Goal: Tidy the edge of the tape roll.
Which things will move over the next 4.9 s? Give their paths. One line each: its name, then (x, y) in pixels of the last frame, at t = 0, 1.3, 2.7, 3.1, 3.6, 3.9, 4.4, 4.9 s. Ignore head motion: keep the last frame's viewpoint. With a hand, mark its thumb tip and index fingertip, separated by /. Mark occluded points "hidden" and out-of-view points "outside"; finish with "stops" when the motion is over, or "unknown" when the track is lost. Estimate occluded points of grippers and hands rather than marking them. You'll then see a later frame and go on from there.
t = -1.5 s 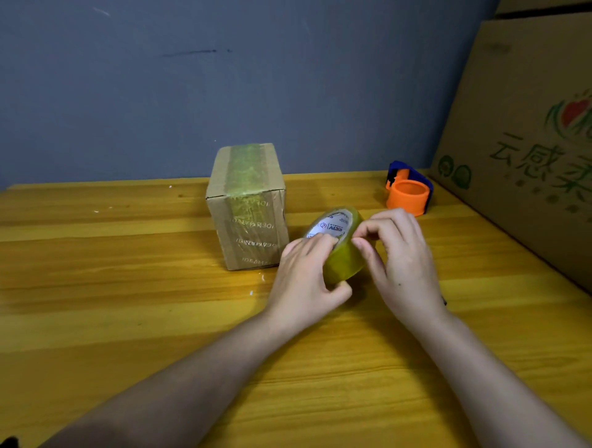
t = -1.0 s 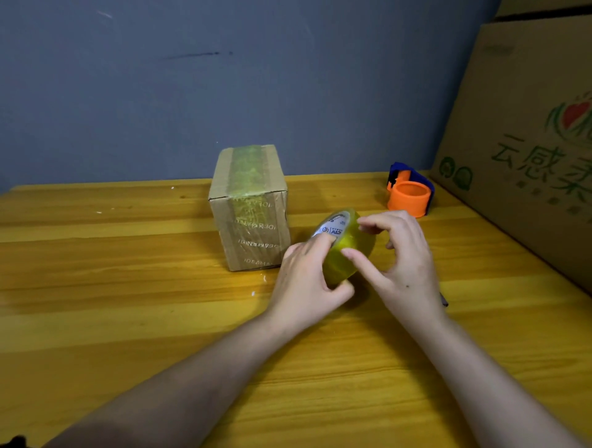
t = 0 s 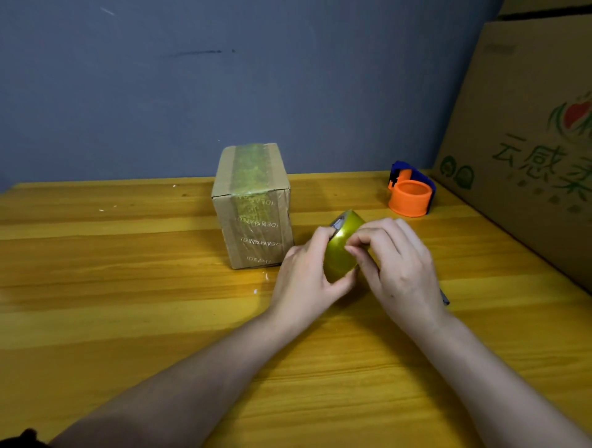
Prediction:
yellow packing tape roll: (342, 246) (341, 254) (337, 241) (336, 244) (340, 245) (350, 244) (341, 248) (346, 264)
left hand: (353, 265)/(339, 234) (352, 249)/(343, 244) (350, 224)/(337, 240) (335, 224)/(336, 239) (349, 241)/(343, 236) (360, 223)/(356, 227) (352, 216)/(340, 223) (349, 232)/(362, 253)
right hand: (352, 239)/(357, 239) (366, 233)/(372, 230) (346, 208)/(350, 190) (342, 203)/(349, 201) (350, 202)/(356, 199) (360, 197)/(367, 194) (359, 186)/(367, 184) (377, 161)/(383, 167)

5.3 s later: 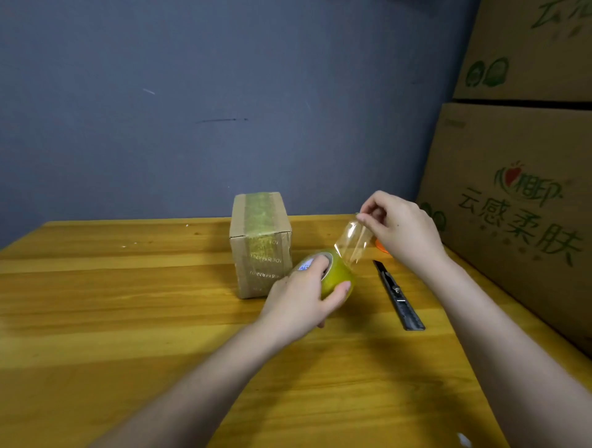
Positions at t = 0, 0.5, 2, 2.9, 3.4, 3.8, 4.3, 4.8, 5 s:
yellow packing tape roll: (327, 278) (321, 289) (329, 294) (329, 299) (328, 294) (331, 299) (324, 301) (327, 301) (330, 297)
left hand: (348, 280)/(336, 272) (332, 255)/(330, 269) (338, 223)/(322, 208) (335, 208)/(330, 212) (324, 200)/(323, 215) (328, 202)/(332, 217) (327, 198)/(330, 215) (327, 203)/(330, 216) (329, 204)/(333, 217)
right hand: (357, 214)/(362, 216) (349, 208)/(355, 209) (336, 198)/(338, 197) (349, 213)/(360, 203) (348, 215)/(351, 211) (355, 214)/(355, 212) (350, 214)/(343, 206) stops

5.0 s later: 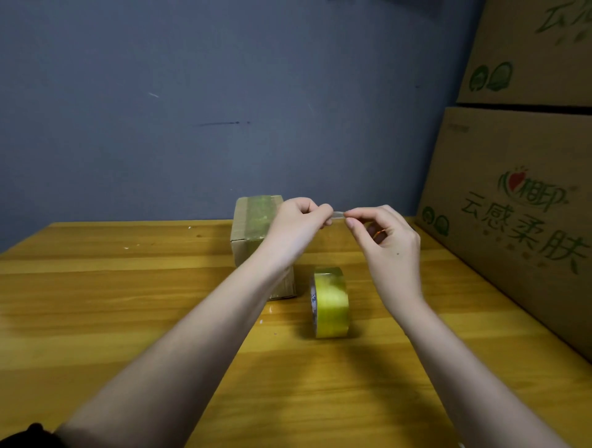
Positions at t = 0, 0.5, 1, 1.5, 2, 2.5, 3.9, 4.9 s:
yellow packing tape roll: (330, 302) (330, 301) (332, 304) (331, 306) (330, 306) (334, 303) (327, 287) (333, 287)
left hand: (330, 208)/(334, 222) (336, 209)/(326, 227) (343, 218)/(343, 212) (337, 219)/(338, 224) (316, 206)/(328, 223) (329, 270)/(336, 295) (333, 278)/(333, 297) (342, 291)/(335, 307)
right hand: (350, 217)/(347, 213) (353, 218)/(350, 218) (353, 219)/(350, 218) (356, 216)/(352, 208) (351, 217)/(349, 222) (343, 216)/(348, 218) (343, 235)/(340, 237) (330, 255)/(322, 263)

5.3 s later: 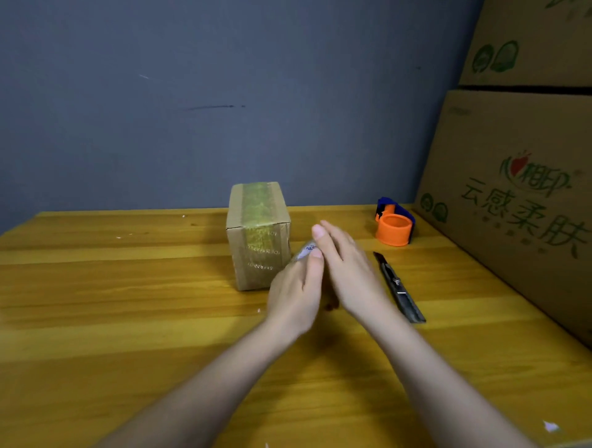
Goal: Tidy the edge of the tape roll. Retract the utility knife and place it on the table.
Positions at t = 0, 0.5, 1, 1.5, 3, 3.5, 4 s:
yellow packing tape roll: (319, 268) (326, 264) (341, 290) (336, 286) (350, 226) (349, 226) (351, 230)
black and silver utility knife: (397, 287) (397, 287) (397, 287) (397, 287) (397, 287) (397, 287) (413, 281)
left hand: (314, 251)/(330, 257) (343, 265)/(333, 279) (355, 285)/(332, 305) (354, 297)/(337, 297) (358, 240)/(357, 225) (360, 244)/(356, 218) (390, 265)/(386, 262)
right hand: (316, 228)/(317, 218) (331, 202)/(304, 231) (331, 222)/(309, 251) (342, 225)/(316, 243) (372, 219)/(372, 220) (367, 216)/(371, 215) (378, 266)/(398, 270)

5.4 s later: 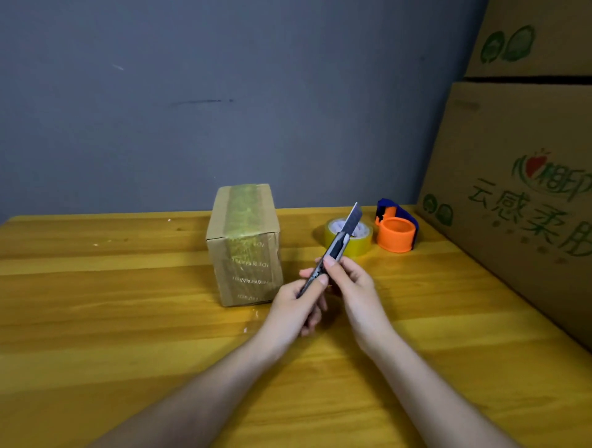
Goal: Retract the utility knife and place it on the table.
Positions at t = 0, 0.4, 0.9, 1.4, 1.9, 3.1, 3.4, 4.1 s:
black and silver utility knife: (333, 252) (332, 254) (327, 270) (323, 267) (317, 274) (326, 265) (327, 251) (324, 244)
left hand: (324, 276)/(324, 303) (323, 279)/(325, 305) (322, 284)/(329, 290) (322, 286)/(329, 300) (322, 300)/(333, 302) (332, 301)/(324, 266) (335, 280)/(326, 254) (312, 256)/(313, 255)
right hand: (325, 258)/(317, 263) (321, 261)/(318, 267) (319, 266)/(320, 248) (316, 270)/(307, 264) (307, 283)/(305, 258) (320, 269)/(330, 248) (319, 257)/(325, 240) (315, 249)/(321, 251)

